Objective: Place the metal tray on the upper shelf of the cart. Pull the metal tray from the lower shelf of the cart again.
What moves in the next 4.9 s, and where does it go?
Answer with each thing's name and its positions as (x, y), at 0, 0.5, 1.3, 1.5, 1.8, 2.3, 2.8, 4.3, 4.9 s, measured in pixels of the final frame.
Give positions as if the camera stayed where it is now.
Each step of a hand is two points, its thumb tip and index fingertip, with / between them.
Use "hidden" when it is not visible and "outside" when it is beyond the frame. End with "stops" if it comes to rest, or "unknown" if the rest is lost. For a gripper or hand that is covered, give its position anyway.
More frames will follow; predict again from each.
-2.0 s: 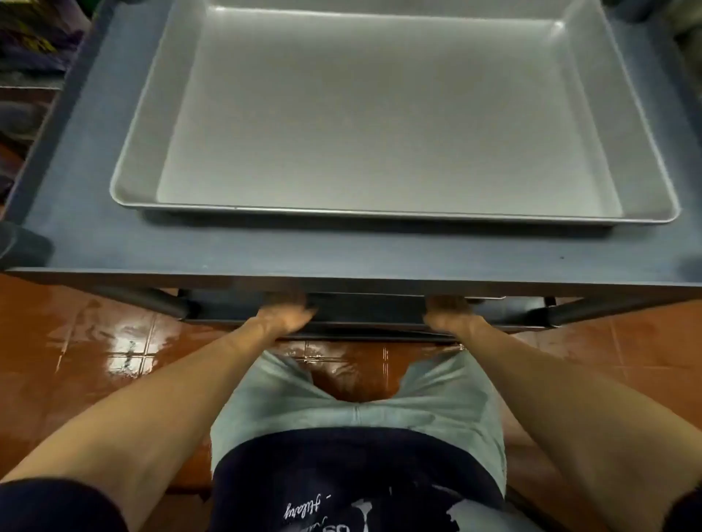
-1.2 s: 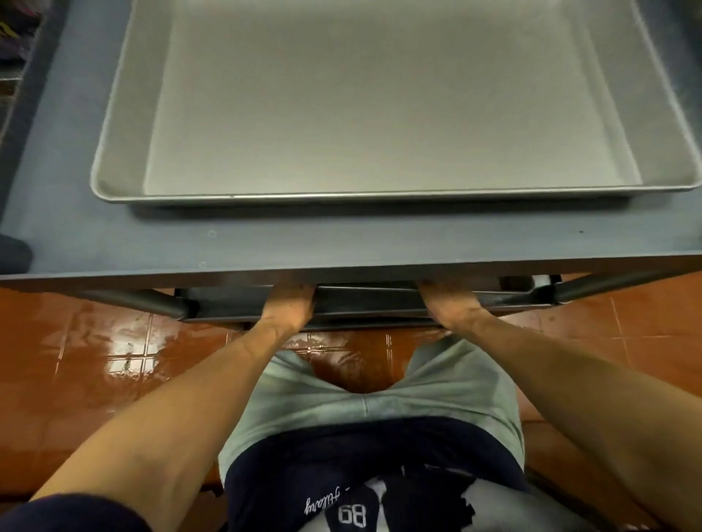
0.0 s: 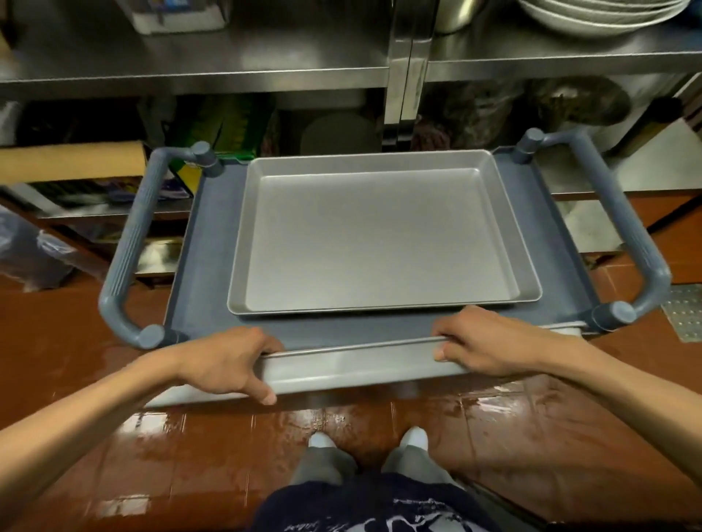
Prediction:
rectangular metal tray: (362, 375) (350, 289) (395, 164) (395, 193) (389, 212) (375, 228) (369, 226) (368, 214) (368, 214)
left hand: (279, 401)/(266, 375) (183, 278)/(238, 215) (340, 217)/(307, 189) (351, 254)/(331, 232) (337, 293)/(328, 272) (320, 312)/(319, 301) (300, 309)/(311, 299) (331, 379)/(332, 371) (339, 394)/(342, 381)
right hand: (429, 353)/(454, 351) (504, 237)/(523, 202) (472, 192)/(500, 162) (463, 224)/(484, 209) (462, 279)/(481, 257) (467, 307)/(454, 292) (444, 282)/(431, 281) (376, 378)/(377, 371) (385, 397)/(382, 377)

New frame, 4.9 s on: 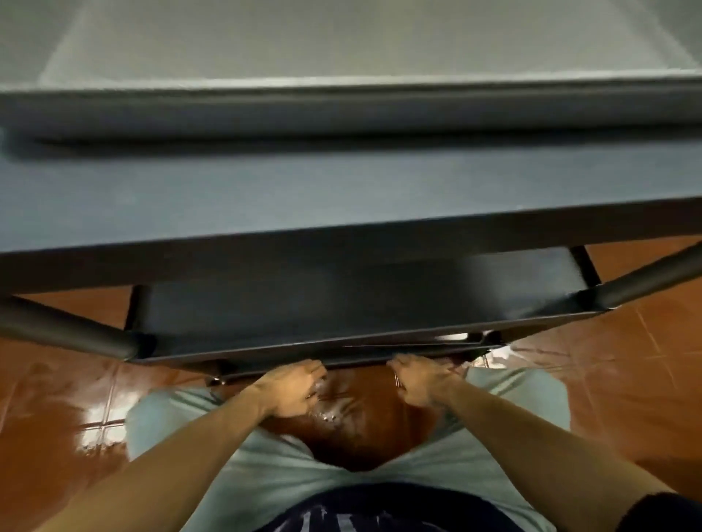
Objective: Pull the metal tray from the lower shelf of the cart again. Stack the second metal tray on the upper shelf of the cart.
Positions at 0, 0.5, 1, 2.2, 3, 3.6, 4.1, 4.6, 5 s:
rectangular metal tray: (411, 340) (411, 340) (365, 344) (350, 380) hidden hidden hidden outside outside
left hand: (320, 388)/(326, 365) (332, 366)/(337, 341) (326, 363)/(326, 336) (282, 405)/(282, 396) unknown
right hand: (397, 386)/(390, 356) (400, 358)/(395, 339) (396, 351)/(388, 337) (429, 400)/(426, 392) unknown

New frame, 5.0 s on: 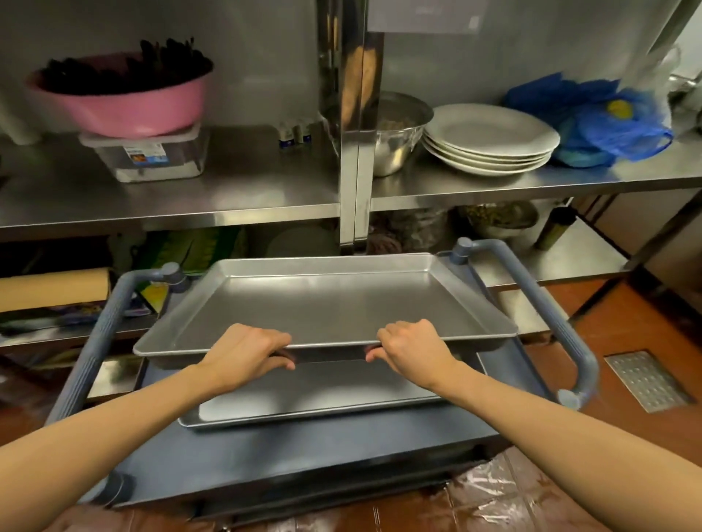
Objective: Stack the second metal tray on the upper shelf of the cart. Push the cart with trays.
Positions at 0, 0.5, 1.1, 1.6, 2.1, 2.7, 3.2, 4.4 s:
rectangular metal tray: (327, 307) (334, 334) stops
gray utility cart: (335, 441) (335, 441) (335, 441) (335, 441) (335, 441) (335, 441) (335, 441) (521, 293)
left hand: (295, 365)/(272, 356) (302, 409)/(284, 398) (307, 348)/(297, 364) (278, 244)/(299, 232) (439, 213)/(461, 201) (548, 158)/(567, 152) (577, 147)/(567, 143) (547, 300)/(550, 326)
right hand: (375, 366)/(397, 354) (379, 394)/(389, 386) (380, 343)/(391, 357) (441, 263)/(422, 248) (641, 228)/(610, 204) (682, 163)/(654, 153) (628, 133)/(606, 128) (527, 277)/(513, 282)

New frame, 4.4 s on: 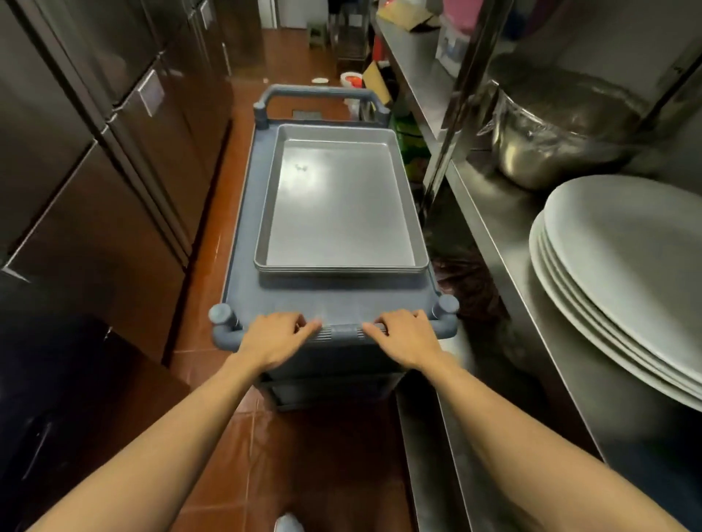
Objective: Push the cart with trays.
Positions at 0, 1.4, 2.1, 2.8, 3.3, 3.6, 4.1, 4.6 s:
rectangular metal tray: (340, 197) (311, 125) (302, 70) (298, 25) (302, 4) outside outside outside
gray utility cart: (336, 296) (303, 176) (296, 102) (293, 50) (297, 31) (308, 24) (319, 19) (320, 16)
left hand: (321, 319)/(300, 336) (284, 200)/(264, 205) (282, 114)/(268, 126) (280, 58)/(270, 68) (287, 34)/(279, 46) (298, 29)/(291, 40) (309, 22)/(302, 36) (308, 14)/(307, 23)
right hand: (364, 320)/(376, 333) (323, 191)/(334, 205) (311, 111)/(321, 127) (302, 58)/(311, 73) (307, 37)/(314, 50) (317, 31)/(323, 43) (328, 24)/(333, 38) (329, 21)/(334, 33)

